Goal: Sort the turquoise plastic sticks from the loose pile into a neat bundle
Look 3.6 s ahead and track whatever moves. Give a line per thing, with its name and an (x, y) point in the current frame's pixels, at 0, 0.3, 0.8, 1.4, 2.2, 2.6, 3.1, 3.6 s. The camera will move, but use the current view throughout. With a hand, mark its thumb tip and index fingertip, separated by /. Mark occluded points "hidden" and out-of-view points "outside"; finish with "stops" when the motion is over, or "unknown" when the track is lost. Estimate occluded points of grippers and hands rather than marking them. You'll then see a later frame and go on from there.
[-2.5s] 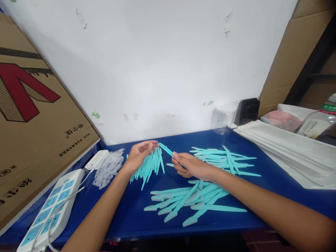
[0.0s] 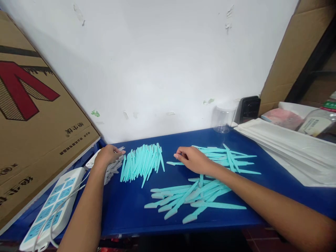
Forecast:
turquoise plastic stick: (178, 164) (179, 164) (179, 148) (172, 175) (177, 152) (178, 151) (177, 152) (176, 153)
turquoise plastic stick: hidden hidden hidden (176, 180) (170, 154) (175, 161) (178, 164) (177, 165)
left hand: (127, 153)/(119, 157) (133, 146)/(127, 151) (168, 167)/(161, 167) (153, 147)/(150, 152) (166, 151)/(167, 151) (167, 152)/(166, 149) (169, 152)/(168, 147) (169, 152)/(170, 145)
right hand: (174, 155)/(179, 161) (180, 168)/(184, 162) (182, 149)/(183, 153) (174, 191)/(183, 182) (172, 159)/(187, 159) (173, 152)/(178, 160) (173, 153)/(180, 164) (171, 155)/(173, 166)

